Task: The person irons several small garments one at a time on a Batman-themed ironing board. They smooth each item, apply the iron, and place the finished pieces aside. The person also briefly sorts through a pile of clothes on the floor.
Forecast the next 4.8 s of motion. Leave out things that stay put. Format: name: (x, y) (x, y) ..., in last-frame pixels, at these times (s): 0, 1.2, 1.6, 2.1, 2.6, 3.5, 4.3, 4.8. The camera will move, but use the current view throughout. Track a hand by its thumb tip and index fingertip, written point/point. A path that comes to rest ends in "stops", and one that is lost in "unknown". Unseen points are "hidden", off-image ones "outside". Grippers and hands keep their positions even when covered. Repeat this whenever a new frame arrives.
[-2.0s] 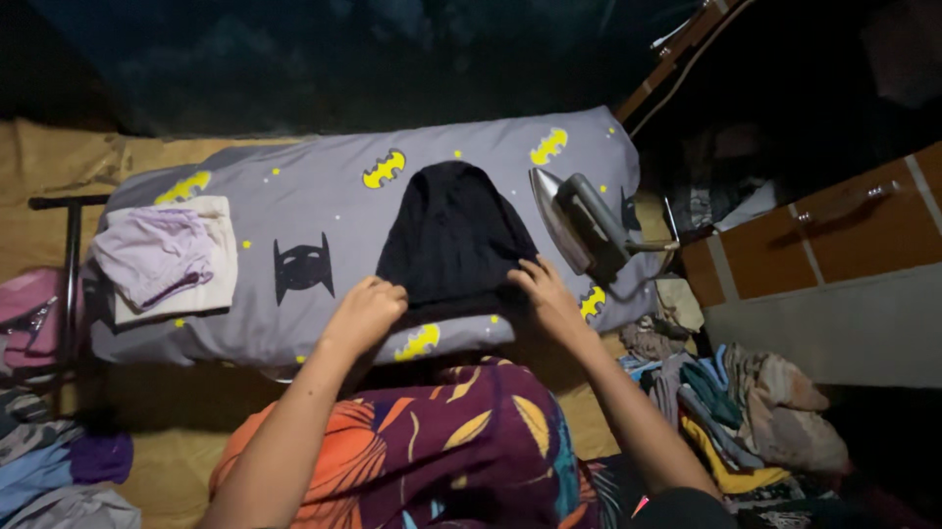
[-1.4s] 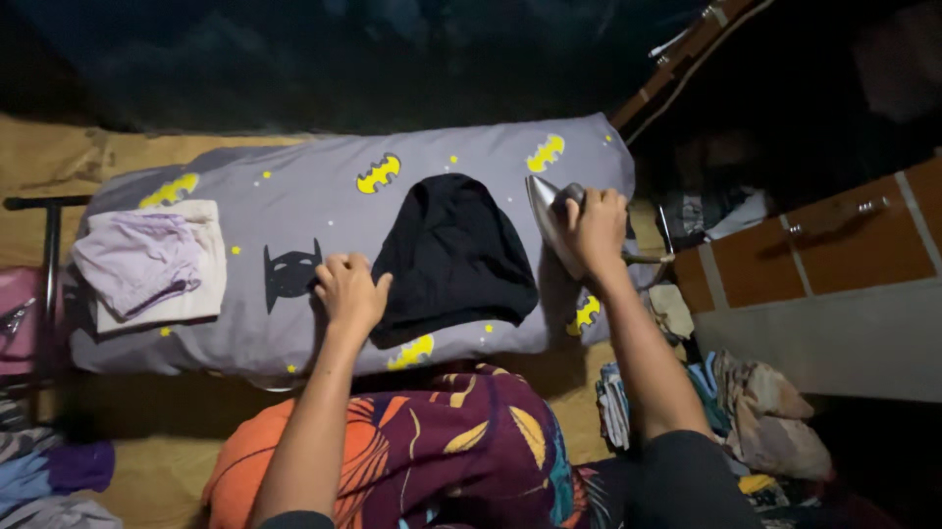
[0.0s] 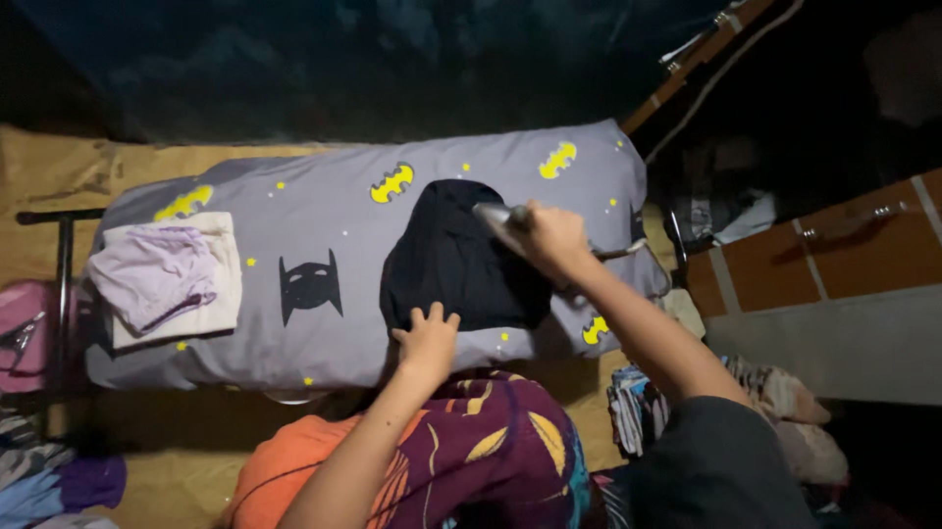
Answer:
black underwear: (456, 264) (473, 302) (454, 273) (448, 247) (451, 249) (451, 249) (451, 249) (456, 266)
clothes iron: (527, 238) (588, 229) (588, 229) (588, 229) (541, 214) (515, 254) (594, 236) (582, 252)
left hand: (443, 347)/(451, 322) (405, 366)/(414, 350) (387, 257)/(379, 239) (385, 242)/(388, 214) (436, 323)/(426, 281) (418, 321)/(410, 301) (493, 313)/(466, 287) (437, 256)/(425, 243)
right hand: (514, 226)/(533, 218) (556, 356)/(544, 346) (537, 238)/(535, 229) (528, 201)/(546, 183) (531, 205)/(561, 192) (491, 254)/(525, 243) (585, 220)/(617, 211) (499, 224)/(484, 212)

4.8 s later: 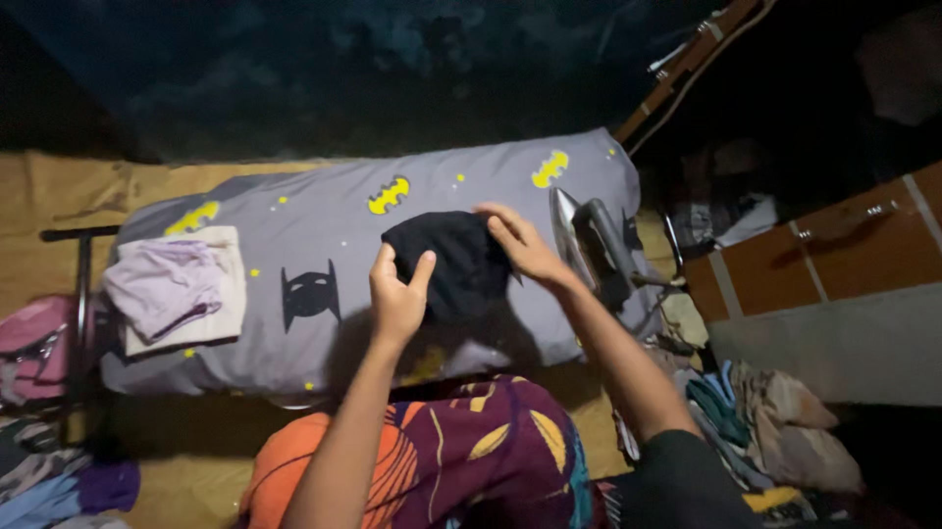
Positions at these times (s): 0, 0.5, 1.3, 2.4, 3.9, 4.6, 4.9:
black underwear: (453, 264) (347, 249) (129, 292) (102, 357) stops
left hand: (433, 251)/(422, 240) (270, 276)/(228, 259) (96, 322)/(64, 307) outside outside outside outside
right hand: (494, 222)/(480, 213) (348, 229)/(349, 217) (111, 332)/(90, 273) (322, 425)/(305, 403) outside outside outside

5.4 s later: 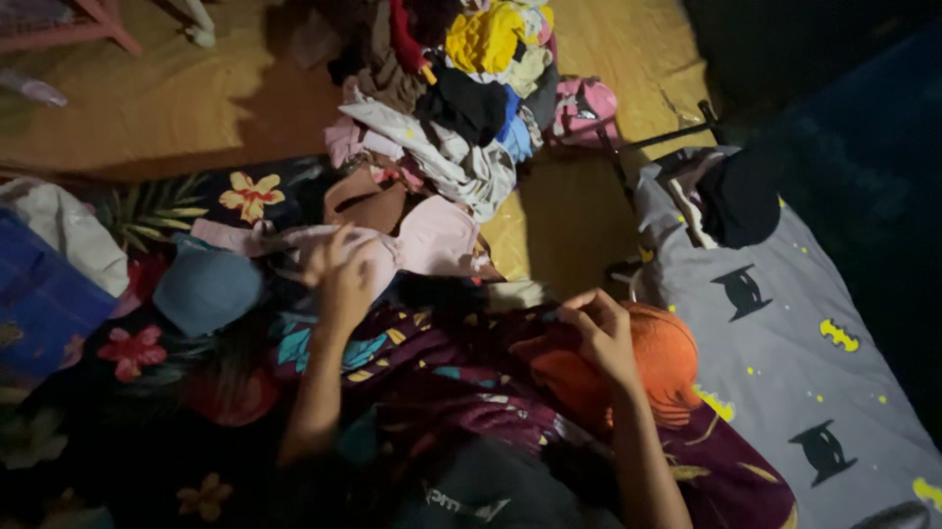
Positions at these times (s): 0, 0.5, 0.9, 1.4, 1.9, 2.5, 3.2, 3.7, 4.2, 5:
pale pink bra: (395, 250) (387, 247) (403, 244) (514, 277) (556, 258) (525, 327) (185, 282) (198, 276) (237, 288) (237, 288)
brown bra: (365, 201) (365, 201) (365, 201) (365, 201) (365, 201) (365, 201) (365, 201) (365, 201) (414, 221) (589, 284)
left hand: (370, 267)/(372, 245) (390, 267)/(386, 264) (390, 259)/(379, 252) (446, 252)/(450, 252) (499, 264)/(471, 211) (455, 338)/(461, 295) (164, 293)/(118, 283) (242, 284)/(208, 255) (337, 224)/(320, 226) (446, 254)/(438, 266)
right hand: (568, 313)/(569, 312) (562, 309)/(561, 307) (548, 304)/(546, 300) (523, 351)/(538, 255) (488, 359)/(494, 293) (541, 322)/(513, 290) (565, 298)/(554, 281) (576, 310)/(562, 296) (567, 307)/(556, 293) (499, 307)/(518, 248)

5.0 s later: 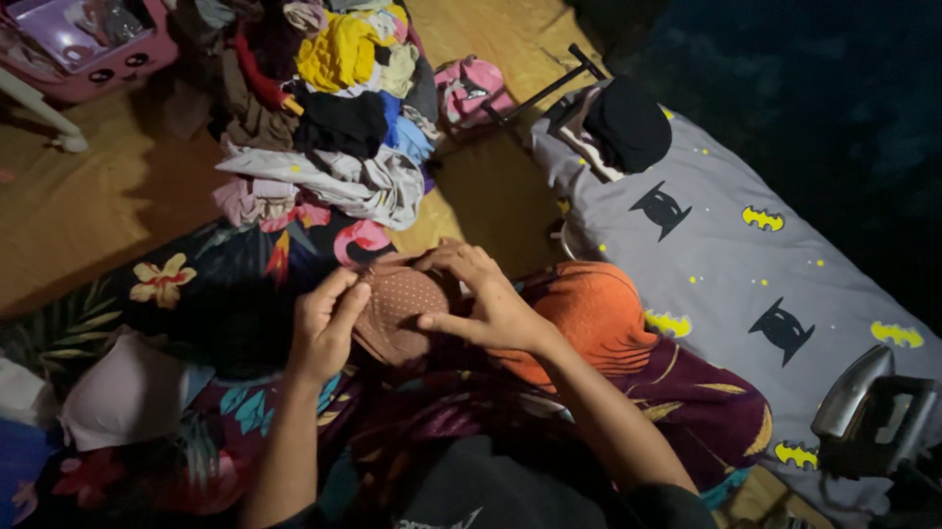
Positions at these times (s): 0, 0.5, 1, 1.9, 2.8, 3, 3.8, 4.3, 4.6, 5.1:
black underwear: (630, 125) (630, 125) (630, 125) (630, 125) (630, 125) (630, 125) (630, 125) (636, 121) (624, 125) (316, 277)
stack of folded lilac and cream garments: (584, 141) (584, 141) (584, 141) (584, 141) (584, 141) (584, 141) (584, 141) (602, 154) (593, 125) (315, 323)
brown bra: (400, 309) (454, 325) (501, 362) (131, 393) (137, 393) (140, 394) (154, 411) stops
left hand: (364, 290)/(362, 303) (427, 333)/(450, 298) (465, 326)/(485, 307) (70, 431)/(73, 421) (116, 387)/(73, 402) (112, 393)/(60, 410) (442, 210)/(440, 193) (622, 127)/(577, 107) (608, 140)/(589, 119) (325, 302)/(291, 294)
right hand: (420, 327)/(421, 264) (478, 260)/(484, 257) (532, 320)/(494, 305) (492, 306)/(462, 290) (502, 308)/(481, 300) (504, 311)/(482, 303) (601, 277)/(580, 261) (700, 319)/(686, 301) (682, 306)/(670, 292) (507, 297)/(491, 285)

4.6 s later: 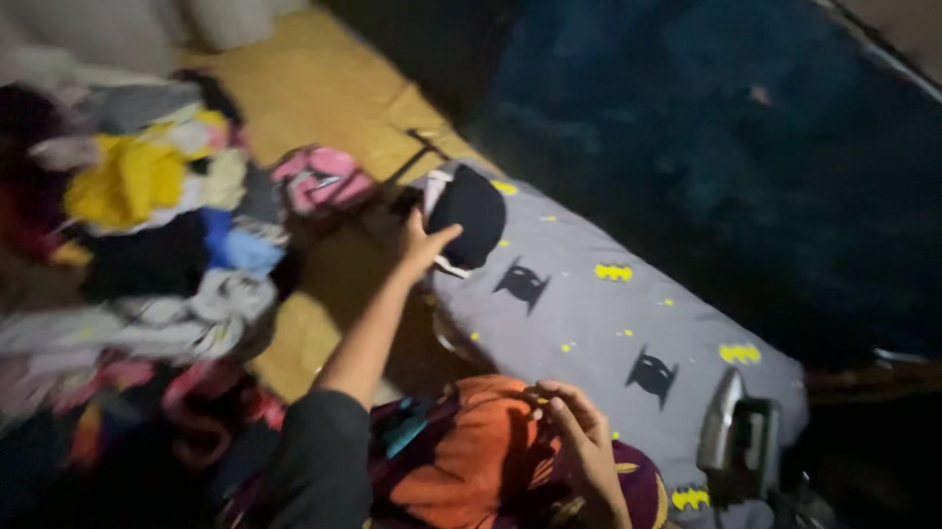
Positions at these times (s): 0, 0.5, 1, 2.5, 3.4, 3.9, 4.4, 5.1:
black underwear: (469, 216) (108, 488) outside hidden hidden hidden hidden hidden
stack of folded lilac and cream garments: (439, 220) outside outside hidden hidden hidden hidden hidden
light gray patterned pillowcase: (147, 323) (147, 323) (147, 323) (571, 273) (840, 336) (843, 393) (839, 443) (852, 438)
left hand: (459, 229)/(438, 207) (135, 505)/(89, 498) outside (597, 147)/(619, 94) (903, 313)/(885, 296) (901, 473)/outside (858, 460)/(878, 420) (815, 305)/(884, 305)
right hand: (554, 405)/(541, 389) (355, 472)/(337, 455) outside (516, 515)/(534, 445) outside/(940, 317) (914, 450)/(905, 371) outside outside

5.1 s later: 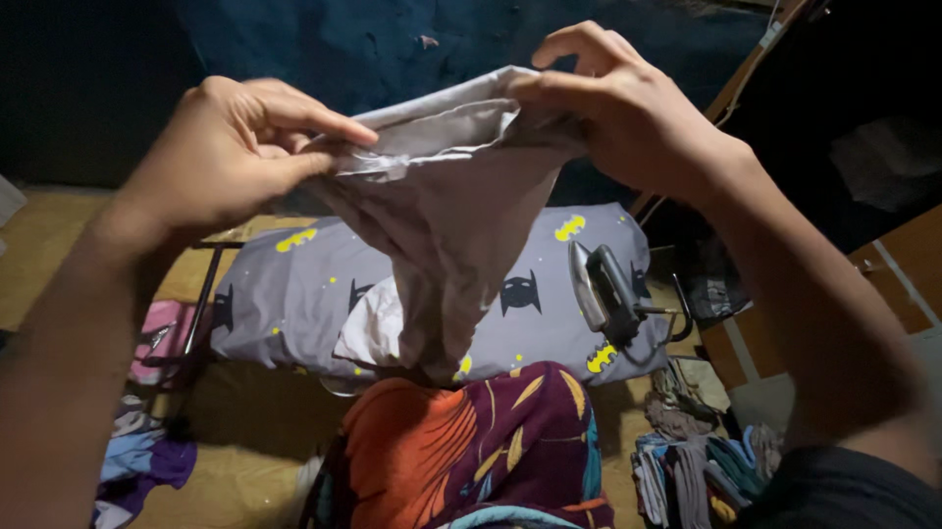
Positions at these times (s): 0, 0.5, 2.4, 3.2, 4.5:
clothes iron: (605, 291) (605, 291) (605, 291) (605, 291) (513, 297)
light gray patterned pillowcase: (449, 220) (437, 220) (414, 195) (403, 246) (392, 264)
left hand: (329, 164)/(360, 134) (251, 101)/(285, 84) (456, 441)/(482, 379) (531, 160)/(517, 119) (416, 295)/(407, 264)
right hand: (552, 140)/(508, 104) (564, 152)/(560, 145) (606, 126)/(634, 87) (565, 337)/(565, 352) (497, 281)/(521, 274)

